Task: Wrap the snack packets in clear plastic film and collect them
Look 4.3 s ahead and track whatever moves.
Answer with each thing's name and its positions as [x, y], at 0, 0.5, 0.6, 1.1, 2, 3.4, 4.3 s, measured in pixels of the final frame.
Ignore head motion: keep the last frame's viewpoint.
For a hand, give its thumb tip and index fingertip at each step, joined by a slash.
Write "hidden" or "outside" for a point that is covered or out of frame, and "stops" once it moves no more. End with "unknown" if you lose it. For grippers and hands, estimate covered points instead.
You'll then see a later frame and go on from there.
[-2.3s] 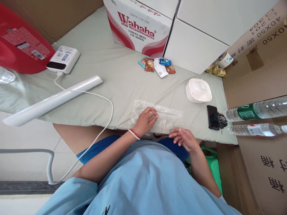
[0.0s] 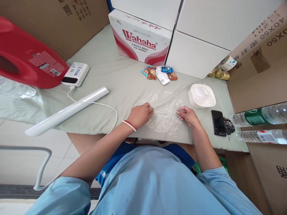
clear plastic film sheet: [164, 112] [160, 111] [159, 110] [161, 113] [160, 117] stops
white snack packet: [162, 76] [162, 76] [162, 76] [162, 76] [160, 69] [158, 107] [160, 110]
left hand: [153, 113]/[153, 115] [136, 102]/[136, 103] [135, 100]/[136, 102] [144, 117]/[148, 105] [142, 119]/[147, 108] [142, 119]/[147, 105] [143, 119]/[147, 104]
right hand: [176, 113]/[179, 111] [178, 113]/[180, 111] [178, 112]/[180, 110] [181, 111]/[182, 110] [161, 76]/[166, 73] [164, 113]/[162, 105] [166, 115]/[164, 108]

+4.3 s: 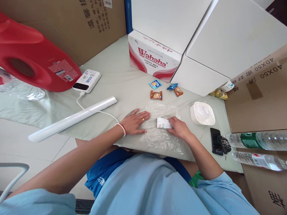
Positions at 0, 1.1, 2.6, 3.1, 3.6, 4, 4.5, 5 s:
clear plastic film sheet: [162, 129] [162, 119] [162, 124] [163, 123] [166, 123] [167, 125] [160, 120] [175, 129]
white snack packet: [164, 123] [168, 125] [167, 123] [167, 123] [170, 123] [171, 125] [165, 121] [181, 130]
left hand: [147, 131]/[152, 116] [148, 120]/[147, 122] [148, 122]/[152, 123] [154, 121]/[152, 116] [171, 129]/[172, 125] [167, 131]/[171, 126] [164, 124]/[164, 121] [177, 135]/[180, 134]
right hand: [169, 129]/[167, 121] [185, 129]/[183, 131] [168, 129]/[162, 128] [167, 131]/[163, 127] [177, 130]/[173, 128] [184, 128]/[183, 128] [169, 121]/[167, 123] [190, 127]/[183, 131]

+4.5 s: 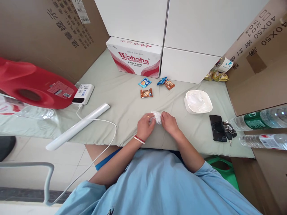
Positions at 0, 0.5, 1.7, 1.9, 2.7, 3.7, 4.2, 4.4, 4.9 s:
clear plastic film sheet: [157, 117] [172, 123] hidden hidden [211, 83] stops
white snack packet: [157, 117] [172, 123] hidden hidden [211, 83] stops
clear plastic film sheet: hidden hidden hidden hidden hidden [199, 101] [201, 94] [191, 109] [157, 130]
crumpled plastic film wad: hidden hidden hidden hidden hidden hidden hidden [184, 96] [168, 115]
left hand: [156, 120]/[157, 117] [168, 128]/[171, 127] [139, 131]/[141, 122] [139, 131]/[141, 122] [140, 131]/[143, 123] [140, 131]/[141, 125] [135, 132]/[137, 130] [135, 132]/[137, 131] [156, 132]/[158, 127]
right hand: [162, 117]/[161, 118] [179, 119]/[174, 123] unknown

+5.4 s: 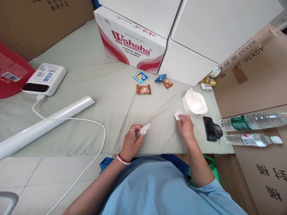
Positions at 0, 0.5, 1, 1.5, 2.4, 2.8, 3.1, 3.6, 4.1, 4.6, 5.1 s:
clear plastic film sheet: [144, 130] [149, 130] [152, 128] [155, 131] [151, 132] [159, 134] [160, 130] [163, 133] [164, 137] [164, 125] [159, 127]
crumpled plastic film wad: [178, 115] [192, 101] stops
left hand: [144, 133]/[142, 130] [145, 132]/[147, 130] [147, 132]/[147, 131] [151, 133]/[148, 129] [144, 126]/[142, 130] [147, 129]/[142, 130] [163, 138]/[159, 130] [154, 131]/[154, 130] [160, 133]/[155, 136] [144, 130]/[142, 131] [137, 122]/[142, 123]
right hand: [179, 120]/[178, 115] [192, 102]/[191, 102] [156, 132]/[155, 132] [156, 134]/[157, 135] [163, 130]/[162, 130] [167, 129]/[166, 132] [168, 131]/[161, 137] [168, 133]/[168, 136] [173, 132]/[171, 134] [185, 128]/[184, 130] [180, 127]/[178, 129]

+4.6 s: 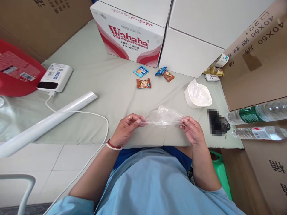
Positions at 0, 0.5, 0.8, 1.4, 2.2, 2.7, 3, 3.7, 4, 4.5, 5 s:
clear plastic film sheet: [162, 117] [158, 119] [157, 120] [160, 115] [156, 121] [154, 120] [156, 121] [147, 130] [158, 119] [155, 117] [156, 118]
left hand: [141, 120]/[141, 122] [134, 113]/[141, 115] [144, 116]/[141, 122] [158, 134]/[159, 133] [141, 118]/[140, 121] [136, 123]/[139, 117] [128, 116]/[120, 104] [126, 121]/[131, 108] [132, 124]/[142, 118] [124, 109]/[119, 108] [131, 126]/[134, 127]
right hand: [184, 119]/[184, 122] [179, 118]/[177, 121] [180, 119]/[179, 122] [167, 117]/[165, 119] [174, 124]/[174, 126] [164, 120]/[165, 120] [180, 122]/[181, 122] [150, 126]/[147, 123] [159, 112]/[159, 112] [184, 105]/[185, 104] [181, 121]/[179, 123]

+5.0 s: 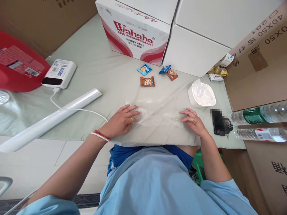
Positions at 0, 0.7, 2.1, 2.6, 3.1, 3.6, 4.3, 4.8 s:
clear plastic film sheet: [159, 116] [152, 120] [157, 119] stops
brown snack packet: [148, 81] [148, 81] [148, 114] [150, 116] [151, 113] stops
dark blue snack packet: [165, 70] [165, 70] [165, 70] [165, 70] [165, 70] [162, 68] [158, 109] [155, 114]
left hand: [135, 124]/[138, 125] [136, 123]/[132, 122] [135, 123]/[136, 110] [142, 120]/[144, 110] [140, 123]/[140, 111] [140, 123]/[141, 113] stops
right hand: [185, 120]/[182, 122] [164, 150]/[154, 149] [151, 106]/[150, 109] [155, 120]/[150, 112] [159, 105]/[158, 98] [162, 72]/[163, 73] [154, 112]/[152, 106] [156, 120]/[151, 108]

